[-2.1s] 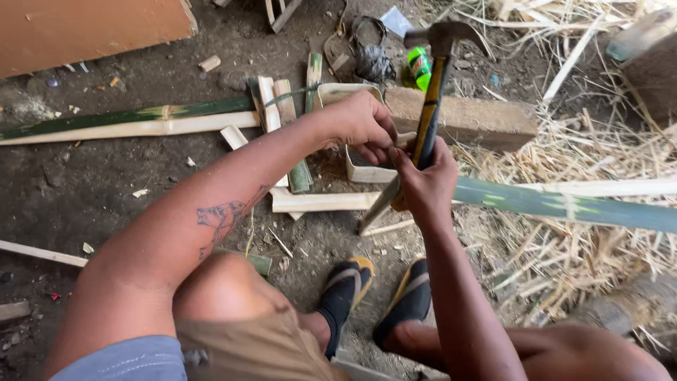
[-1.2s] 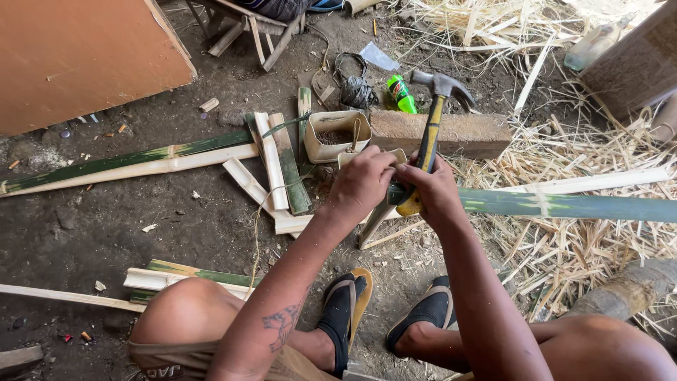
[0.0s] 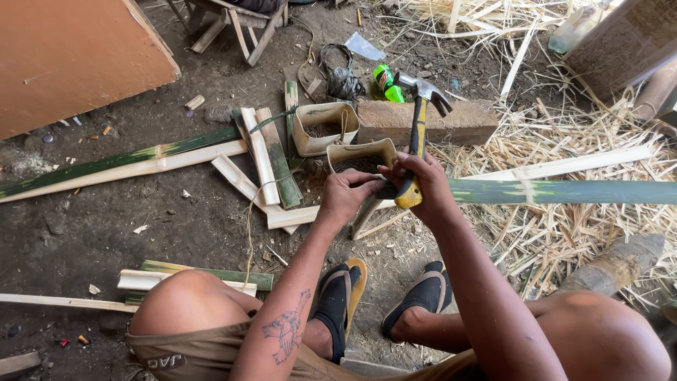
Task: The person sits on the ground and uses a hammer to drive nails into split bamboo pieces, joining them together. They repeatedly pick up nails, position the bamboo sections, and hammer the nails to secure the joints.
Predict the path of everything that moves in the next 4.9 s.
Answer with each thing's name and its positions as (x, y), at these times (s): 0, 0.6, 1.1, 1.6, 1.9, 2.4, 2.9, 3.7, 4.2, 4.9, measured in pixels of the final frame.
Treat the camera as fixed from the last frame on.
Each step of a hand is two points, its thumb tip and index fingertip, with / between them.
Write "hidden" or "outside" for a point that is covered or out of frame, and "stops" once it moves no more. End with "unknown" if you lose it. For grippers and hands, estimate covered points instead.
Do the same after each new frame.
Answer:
claw hammer with yellow and black handle: (418, 135) (426, 186) (420, 198) (423, 198) (429, 204) (421, 201) (422, 195) (424, 205) stops
long bamboo slat with short end pieces: (550, 192) (550, 192) (550, 192) (550, 192) (543, 191) (536, 191) (528, 190) (539, 190) stops
small nail: hidden hidden hidden hidden hidden hidden hidden hidden (338, 161) (376, 170)
left hand: (381, 183)/(379, 176) (382, 183)/(379, 183) (380, 182)/(378, 180) (379, 180)/(375, 176) (385, 211)/(378, 170) (385, 204)/(377, 172) (384, 203)/(380, 174) (339, 162)/(342, 149) (347, 161)/(346, 158) (379, 169)/(377, 165)
right hand: (405, 155)/(405, 160) (427, 236)/(431, 237) (433, 238)/(445, 251) (435, 239)/(441, 254) (438, 243)/(449, 260) (433, 238)/(443, 249) (433, 238)/(443, 256) (431, 242)/(442, 258) stops

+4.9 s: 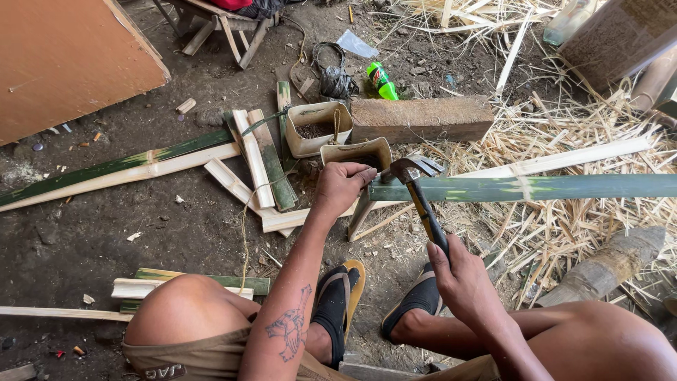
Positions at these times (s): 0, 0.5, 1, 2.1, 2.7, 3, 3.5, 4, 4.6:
claw hammer with yellow and black handle: (423, 207) (439, 190) (455, 153) (466, 139) (431, 183) (417, 190) (444, 179) (515, 246) (428, 245)
long bamboo slat with short end pieces: (540, 188) (540, 188) (540, 188) (533, 187) (538, 192) (537, 194) (538, 189) (634, 169) (534, 196)
left hand: (376, 171)/(374, 167) (378, 177)/(376, 173) (378, 181)/(376, 176) (392, 210)/(382, 167) (390, 213)/(381, 170) (389, 216)/(382, 173) (387, 208)/(382, 171) (503, 202)/(478, 177) (406, 187)/(408, 167)
right hand: (433, 248)/(442, 262) (452, 234)/(460, 259) (465, 199)/(464, 221) (471, 181)/(465, 207) (455, 210)/(463, 236) (437, 212)/(450, 232) (464, 212)/(469, 233) (489, 241)/(497, 250) (577, 203)/(569, 195)

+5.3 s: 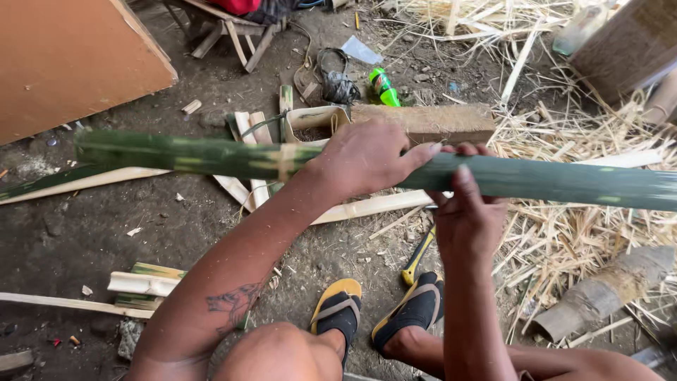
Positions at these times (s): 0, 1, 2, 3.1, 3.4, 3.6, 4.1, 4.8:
long bamboo slat with short end pieces: (423, 171) (224, 230) (174, 252) (197, 223) (193, 220) (196, 211) (206, 221) (191, 226)
long green bamboo slat with yellow streak: (423, 197) (423, 197) (423, 197) (429, 169) (379, 177) (301, 190) (252, 201) (187, 215)
left hand: (439, 149)/(393, 171) (251, 232)/(263, 222) (312, 265)/(320, 243) (340, 216)/(344, 203) (291, 208)/(295, 206) (216, 223)/(206, 206) (335, 216)/(341, 203) (288, 242)/(304, 222)
right hand: (458, 177)/(475, 152) (392, 244)/(392, 194) (353, 258)/(348, 244) (388, 210)/(399, 197) (396, 207)/(404, 199) (416, 202)/(407, 197) (427, 248)/(413, 242) (416, 232)/(406, 222)

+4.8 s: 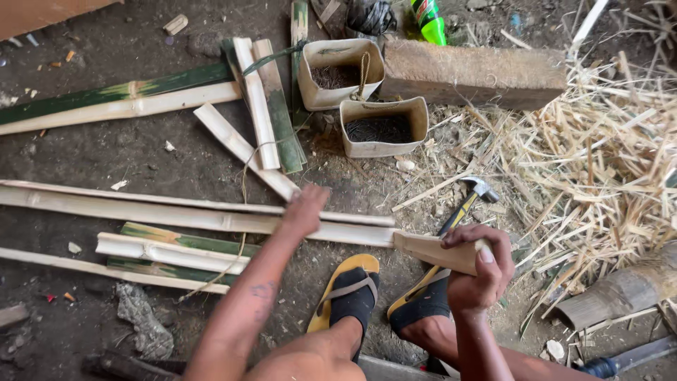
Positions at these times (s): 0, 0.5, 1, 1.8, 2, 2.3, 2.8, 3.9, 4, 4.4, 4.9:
long bamboo slat with short end pieces: (196, 219) (127, 246) (138, 271) (119, 261) (119, 266) (117, 264) (139, 261) (133, 269) (138, 266) (44, 261) (85, 238)
long green bamboo slat with yellow streak: (190, 203) (61, 306) outside (89, 337) (57, 336) (51, 356) outside outside outside outside (141, 321)
left hand: (307, 212)/(326, 190) (335, 214)/(323, 194) (345, 245)/(348, 224) (366, 240)/(369, 230) (360, 242)/(365, 232) (356, 238)/(360, 225) (357, 241)/(364, 227) (357, 271)/(364, 249) (357, 273)/(363, 252) (360, 275)/(364, 253) (399, 318)/(393, 314)
right hand: (486, 259)/(469, 237) (495, 226)/(474, 213) (500, 269)/(467, 235) (493, 234)/(472, 221) (488, 235)/(465, 225) (482, 234)/(459, 225) (486, 229)/(462, 219) (486, 251)/(462, 235) (486, 253)/(463, 237) (488, 256)/(466, 240) (491, 249)/(469, 233)

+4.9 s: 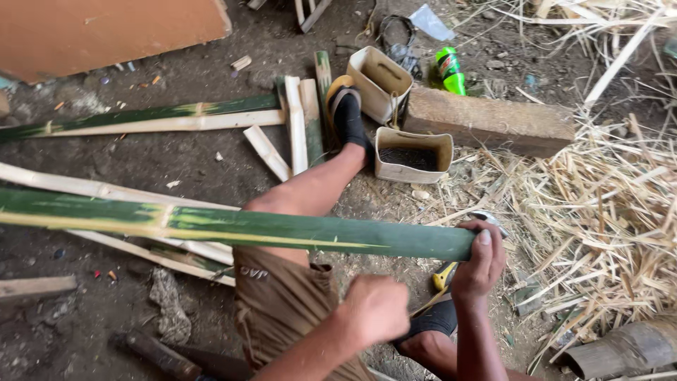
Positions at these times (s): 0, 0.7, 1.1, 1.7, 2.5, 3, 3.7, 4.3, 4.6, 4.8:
long bamboo slat with short end pieces: (159, 199) (163, 198) (202, 201) (203, 204) (203, 250) (169, 202) (183, 199) (183, 197) (182, 198) (182, 203)
long green bamboo slat with yellow streak: (212, 224) (208, 237) (227, 246) (228, 241) (231, 226) (260, 220) (268, 222) (268, 222) (268, 222) (278, 227)
cream plastic tub of black nails: (413, 156) (411, 166) (404, 184) (403, 171) stops
small nail: hidden hidden hidden hidden hidden (468, 221) (475, 226) (480, 230) (479, 227) (479, 224)
left hand: (405, 305)/(400, 303) (409, 184)/(409, 187) (393, 192)/(394, 189) (397, 176)/(396, 180) (474, 271)/(494, 210) (457, 251)/(479, 206) (461, 254)/(490, 211) (463, 258)/(492, 215) (469, 257)/(489, 213) (481, 233)/(491, 219)
right hand: (487, 236)/(469, 226) (496, 241)/(473, 230) (491, 241)/(470, 229) (488, 237)/(467, 225) (473, 226)/(463, 209) (467, 253)/(469, 214) (464, 253)/(466, 218) (461, 253)/(465, 219) (473, 258)/(471, 220) (476, 233)/(471, 229)

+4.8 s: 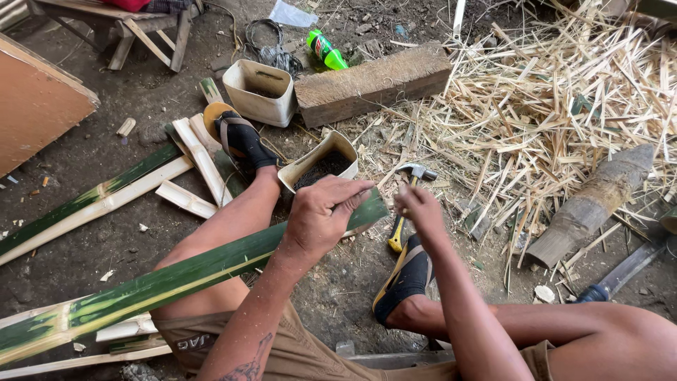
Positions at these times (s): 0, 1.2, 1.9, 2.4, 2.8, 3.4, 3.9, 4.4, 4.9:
claw hammer with yellow and black handle: (403, 212) (448, 209) (436, 231) (462, 234) (488, 237) (435, 235) (436, 237) (463, 241) (533, 245)
long bamboo slat with short end pieces: (32, 314) (250, 274) stops
long green bamboo slat with yellow streak: (169, 285) (153, 292) stops
small nail: (369, 194) (376, 201) (376, 202) (377, 200) (378, 204) (375, 206) (373, 214) stops
left hand: (372, 201)/(376, 185) (379, 209)/(376, 195) (381, 210)/(378, 200) (380, 207)/(381, 197) (380, 209)/(380, 197) (381, 213)/(380, 203) (380, 229)/(369, 203) (379, 227)/(365, 204) (377, 226)/(368, 194)
right hand: (400, 195)/(399, 193) (452, 257)/(449, 244) (458, 293)/(464, 290) (477, 303)/(473, 295) (492, 308)/(488, 309) (457, 289)/(469, 295) (456, 291)/(467, 298) (486, 305)/(491, 309) (529, 321)/(503, 311)

